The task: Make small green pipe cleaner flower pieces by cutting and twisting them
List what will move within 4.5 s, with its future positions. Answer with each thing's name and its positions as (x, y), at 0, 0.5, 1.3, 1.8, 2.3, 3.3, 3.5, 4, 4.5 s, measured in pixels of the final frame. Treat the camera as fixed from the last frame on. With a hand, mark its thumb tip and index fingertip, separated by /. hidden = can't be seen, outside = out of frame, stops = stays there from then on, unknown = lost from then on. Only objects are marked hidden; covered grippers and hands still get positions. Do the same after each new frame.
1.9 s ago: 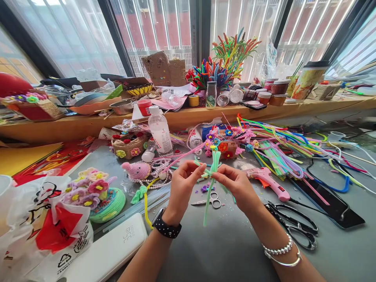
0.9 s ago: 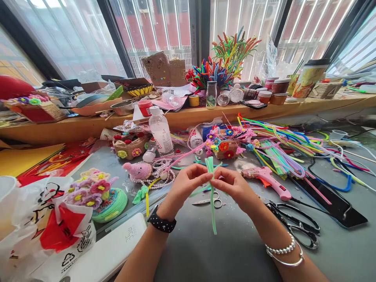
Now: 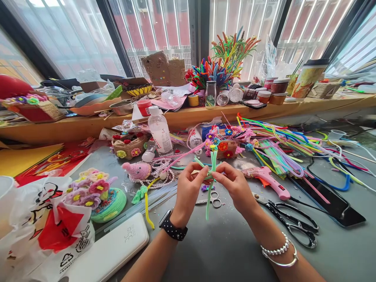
light green pipe cleaner bunch: (212, 174) (212, 178) (214, 174) (215, 172) (219, 168) (215, 172) (217, 171) (214, 171) (212, 173)
left hand: (209, 169)/(205, 171) (210, 176)/(209, 171) (205, 166)/(206, 163) (202, 165)/(205, 166) (209, 173)/(205, 167) (207, 168)/(207, 170) (208, 167)/(208, 171) (211, 170)/(215, 167) (213, 174)/(215, 172)
right hand: (214, 173)/(216, 180) (214, 177)/(218, 183) (215, 174)/(218, 180) (217, 171)/(220, 177) (221, 167)/(223, 172) (217, 171)/(219, 177) (219, 168)/(220, 173) (216, 171)/(212, 174) (220, 166)/(217, 169)

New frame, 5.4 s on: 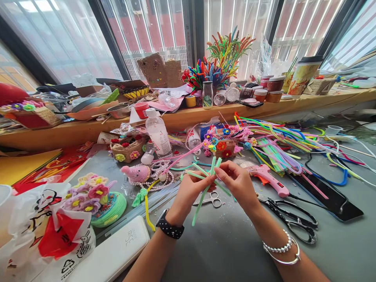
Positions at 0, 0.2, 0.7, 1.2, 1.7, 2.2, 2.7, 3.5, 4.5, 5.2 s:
light green pipe cleaner bunch: (211, 177) (212, 177) (210, 175) (210, 174) (208, 172) (202, 172) (200, 174) (210, 174) (220, 167) (214, 178)
left hand: (217, 176)/(217, 180) (217, 176)/(217, 180) (216, 174)/(215, 182) (215, 175)/(216, 176) (209, 170)/(210, 172) (202, 167)/(201, 171) (202, 167)/(200, 176) (204, 167)/(208, 167) (209, 171)/(210, 175) (205, 170)/(205, 170)
right hand: (217, 170)/(218, 175) (218, 170)/(220, 177) (217, 170)/(218, 173) (218, 169)/(216, 172) (218, 168)/(216, 170) (210, 175)/(209, 177) (202, 185)/(205, 192) (212, 176)/(215, 181) (222, 165)/(223, 169) (214, 179)/(217, 185)

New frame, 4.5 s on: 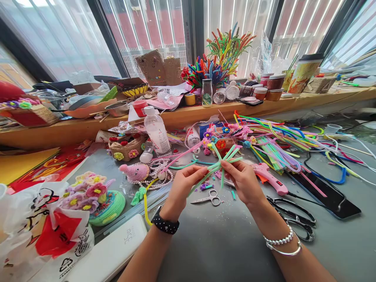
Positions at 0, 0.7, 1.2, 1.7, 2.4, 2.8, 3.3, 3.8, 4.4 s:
light green pipe cleaner bunch: (219, 165) (213, 177) (211, 182) (210, 182) (211, 171) (212, 175) (213, 173) (212, 172) (209, 170)
left hand: (208, 170)/(209, 173) (204, 169)/(204, 168) (199, 165)/(203, 165) (203, 170)/(202, 170) (210, 174)/(210, 173) (212, 176)/(215, 174) (213, 175)/(217, 175) (213, 173)/(214, 176) (210, 170)/(212, 173)
right hand: (221, 163)/(222, 168) (213, 177)/(216, 183) (209, 183)/(213, 188) (207, 184)/(212, 189) (213, 171)/(215, 178) (213, 171)/(216, 178) (214, 168)/(215, 171) (217, 166)/(218, 171) (218, 166)/(219, 170)

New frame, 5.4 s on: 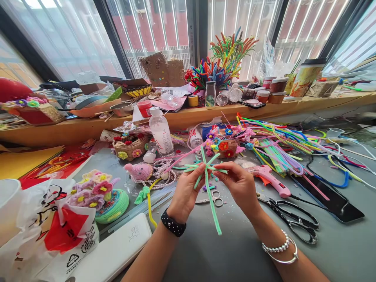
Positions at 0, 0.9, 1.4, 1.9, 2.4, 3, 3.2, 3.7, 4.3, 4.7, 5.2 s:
left hand: (206, 166)/(205, 165) (211, 169)/(210, 168) (210, 169)/(209, 169) (207, 168)/(208, 168) (207, 168)/(209, 169) (208, 170)/(208, 168) (208, 170)/(208, 168) (210, 170)/(208, 169) stops
right hand: (217, 174)/(215, 169) (217, 171)/(218, 170) (218, 173)/(212, 169) (217, 175)/(207, 171) (217, 175)/(208, 171) (216, 172)/(214, 171) (215, 171)/(214, 174) (215, 171)/(214, 173) (217, 170)/(215, 172) (221, 172)/(214, 169) (218, 175)/(214, 176)

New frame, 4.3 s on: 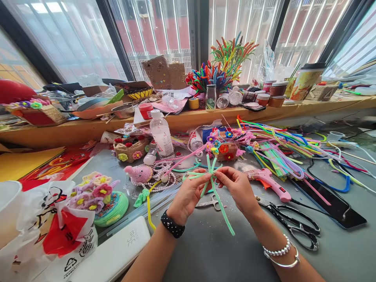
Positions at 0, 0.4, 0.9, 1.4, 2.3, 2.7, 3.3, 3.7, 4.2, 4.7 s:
left hand: (211, 175)/(208, 172) (210, 175)/(209, 173) (213, 174)/(202, 173) (205, 170)/(194, 168) (214, 177)/(201, 172) (209, 172)/(198, 171) (211, 177)/(202, 173) (213, 178)/(203, 175) (210, 173)/(198, 170) (211, 177)/(203, 175)
right hand: (217, 173)/(215, 175) (221, 176)/(214, 172) (218, 179)/(215, 179) (218, 177)/(215, 173) (217, 180)/(221, 188) (215, 181)/(211, 176) (215, 181)/(215, 186) (216, 182)/(219, 189) (216, 181)/(212, 177) (216, 181)/(214, 186)

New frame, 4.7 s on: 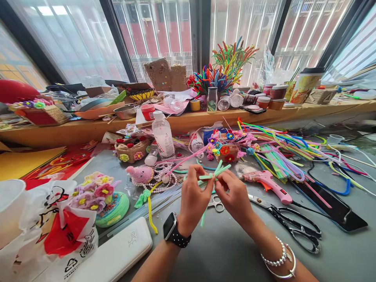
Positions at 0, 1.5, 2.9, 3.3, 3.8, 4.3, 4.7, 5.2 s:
light green pipe cleaner bunch: (213, 177) (211, 176) (217, 187) (215, 187) (217, 186) (218, 187) (218, 189) (220, 168)
left hand: (212, 178)/(205, 176) (211, 175)/(202, 168) (223, 188)/(220, 197) (222, 189)/(218, 199) (223, 189)/(221, 190) (224, 189)/(222, 193) (222, 189)/(221, 194) (215, 175)/(219, 171)
right hand: (217, 182)/(215, 187) (215, 176)/(215, 182) (218, 178)/(222, 192) (216, 183)/(224, 194) (219, 181)/(224, 193) (221, 180)/(224, 194) (221, 183)/(226, 199) (226, 171)/(224, 182)

